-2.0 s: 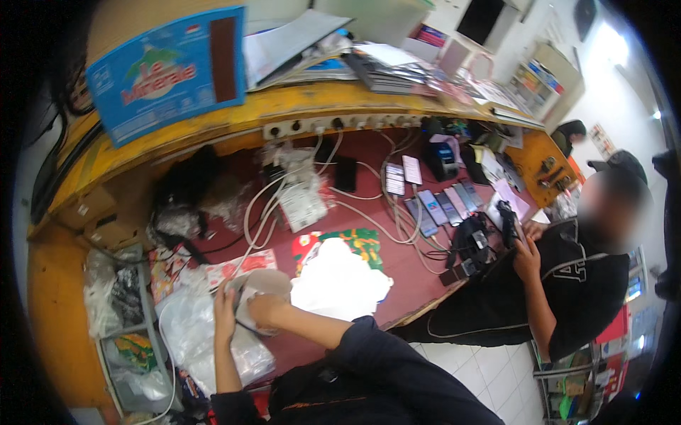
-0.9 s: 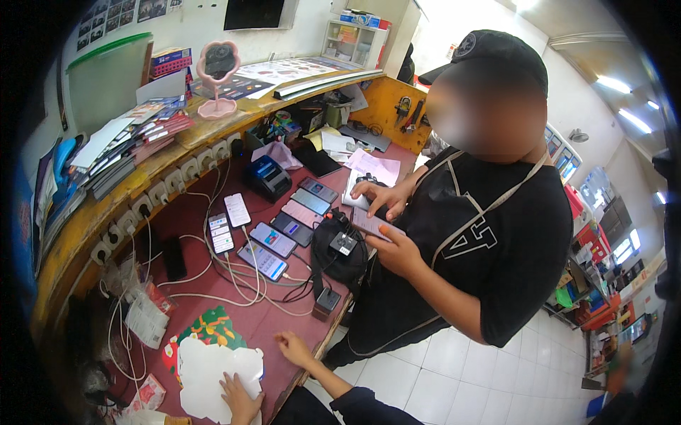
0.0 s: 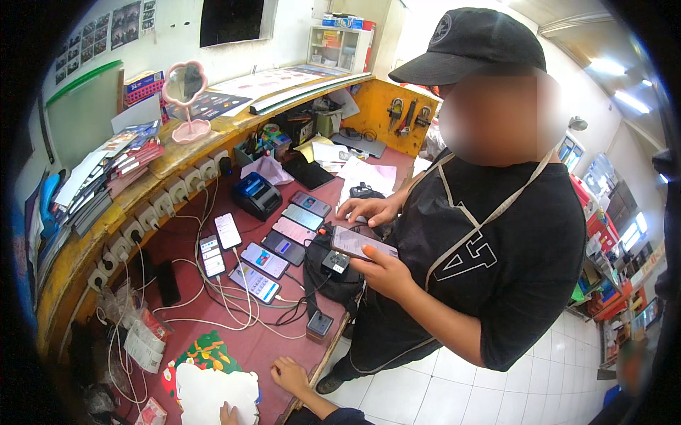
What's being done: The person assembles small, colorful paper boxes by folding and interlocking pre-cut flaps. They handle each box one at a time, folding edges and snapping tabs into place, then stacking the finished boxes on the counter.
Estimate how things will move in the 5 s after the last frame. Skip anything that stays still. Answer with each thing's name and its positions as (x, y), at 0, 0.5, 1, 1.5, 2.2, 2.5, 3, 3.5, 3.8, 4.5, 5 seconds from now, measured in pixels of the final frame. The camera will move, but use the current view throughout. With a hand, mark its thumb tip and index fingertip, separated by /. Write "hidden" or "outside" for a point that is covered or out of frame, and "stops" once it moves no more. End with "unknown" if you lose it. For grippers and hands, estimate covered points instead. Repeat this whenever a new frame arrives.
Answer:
colorful paper box: (216, 395) (216, 395) (216, 395) (216, 395) (216, 395) (211, 412) outside outside outside outside outside
left hand: (250, 415)/(228, 400) (277, 380)/(262, 359) (344, 245)/(315, 213) (340, 268)/(314, 235) (238, 423)/(217, 412) outside/(240, 423) outside outside/(178, 422) outside/(200, 415) outside outside
right hand: (274, 368)/(275, 366) (274, 369)/(275, 366) (272, 370)/(275, 368) (269, 370)/(272, 368) (273, 368)/(276, 367) (275, 366)/(277, 365) outside/(197, 420) outside/(219, 421) outside outside/(213, 421) outside/(216, 416)

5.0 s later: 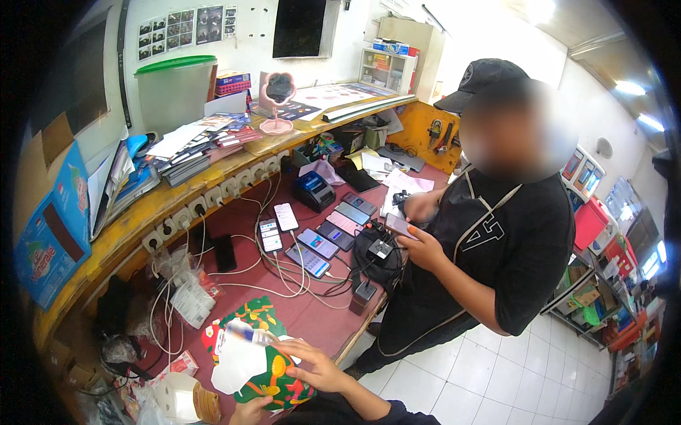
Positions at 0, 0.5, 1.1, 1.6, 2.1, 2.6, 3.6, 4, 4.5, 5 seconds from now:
colorful paper box: (271, 372) (288, 383) (292, 353) (301, 329) (301, 361) (294, 339) (282, 332) (311, 328) (304, 335) hidden
left hand: (268, 391)/(272, 372) (265, 397)/(271, 379) (265, 380)/(271, 364) (279, 380)/(290, 352) (301, 398)/(308, 379) (270, 352)/(281, 346) (270, 368)/(277, 360) (282, 379)/(290, 358) (290, 385)/(299, 373) (291, 385)/(299, 380)
right hand: (286, 374)/(275, 344) (308, 380)/(297, 382) (301, 384)/(289, 360) (302, 363)/(294, 348) (313, 359)/(302, 342) (304, 365)/(318, 362) (305, 363)/(311, 362) (306, 375)/(304, 330) (296, 369)/(289, 354) (330, 346)/(322, 332)

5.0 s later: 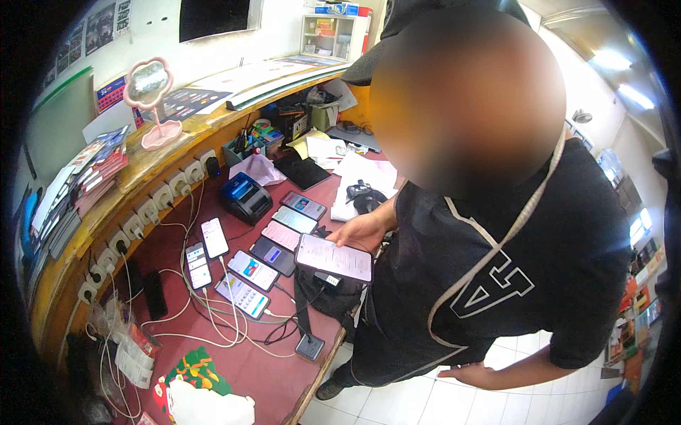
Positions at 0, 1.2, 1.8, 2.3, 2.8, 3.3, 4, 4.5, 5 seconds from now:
right hand: (275, 422)/(264, 402) (338, 247)/(313, 253) (334, 238)/(316, 250) (320, 288)/(308, 293) (266, 393)/(266, 389) (256, 374)/(252, 356) outside outside outside

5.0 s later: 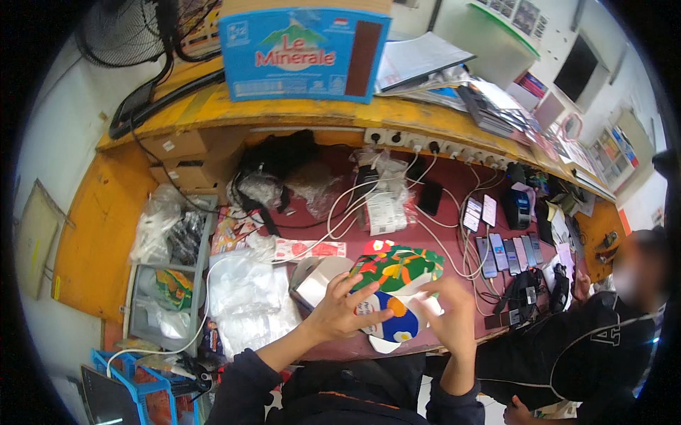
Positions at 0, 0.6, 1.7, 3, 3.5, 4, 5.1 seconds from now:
colorful paper box: (392, 297) (334, 284) (319, 285) stops
colorful paper box: (396, 287) (396, 287) (396, 287) (436, 292) (415, 313) (416, 315) (391, 360)
left hand: (375, 320)/(395, 318) (308, 264)/(311, 242) (310, 299)/(287, 272) (422, 323)/(417, 320) (407, 293)/(425, 300) (412, 322)/(426, 316) (387, 347)/(403, 343)
right hand: (417, 306)/(422, 285) (332, 297)/(330, 290) (338, 300)/(332, 288) (443, 332)/(464, 315) (431, 342)/(432, 341) (441, 336)/(444, 343) (428, 367)/(422, 359)

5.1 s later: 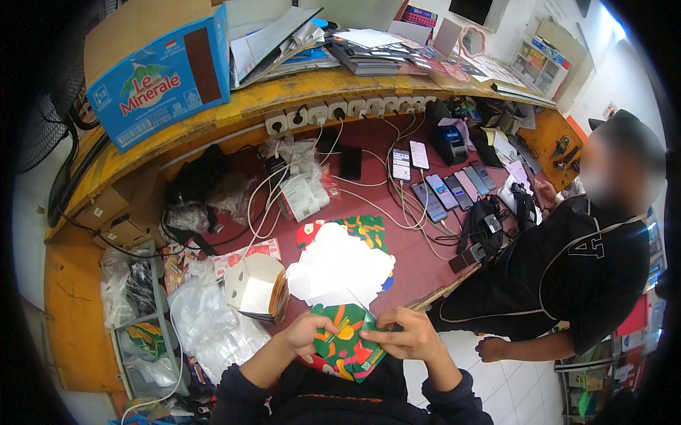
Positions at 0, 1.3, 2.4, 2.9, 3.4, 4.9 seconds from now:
colorful paper box: (346, 340) (357, 338) (337, 340) (338, 347) (351, 336) (345, 315)
left hand: (334, 329)/(352, 319) (342, 362)/(366, 334) (320, 334)/(347, 326) (321, 331)/(345, 338) (342, 340)/(351, 319) (322, 333)/(346, 309)
right hand: (380, 338)/(363, 334) (370, 335)/(370, 308) (359, 363)/(355, 352) (348, 382)/(349, 371) (367, 327)/(365, 314) (359, 336)/(367, 284)

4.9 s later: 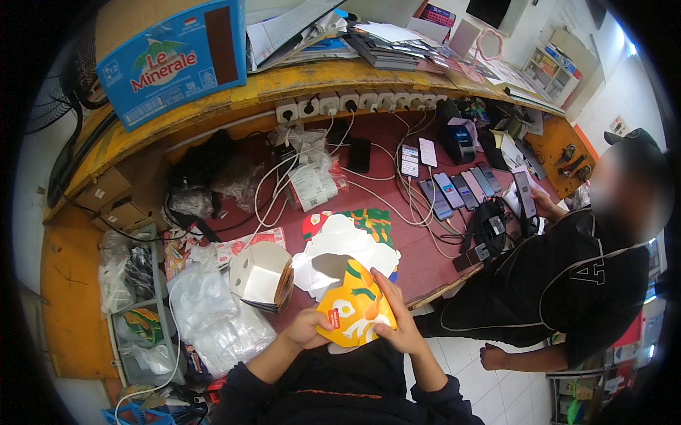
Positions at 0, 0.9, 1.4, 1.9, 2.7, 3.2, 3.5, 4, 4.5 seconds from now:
colorful paper box: (354, 308) (355, 339) (352, 341) (357, 301) (361, 284) (336, 294) (270, 256) (265, 272) (278, 276)
left hand: (328, 325)/(352, 302) (339, 334)/(360, 318) (336, 337)/(355, 320) (367, 319)/(381, 309) (349, 328)/(341, 276) (331, 332)/(331, 310) (238, 264)/(230, 242) (230, 264)/(242, 251) (243, 278)/(255, 259)
right hand: (367, 329)/(377, 277) (385, 326)/(369, 325) (376, 351)/(367, 326) (377, 290)/(375, 280) (410, 283)/(413, 273) (317, 318)/(303, 292) (274, 280)/(259, 266) (270, 298)/(260, 287) (263, 307)/(262, 288)

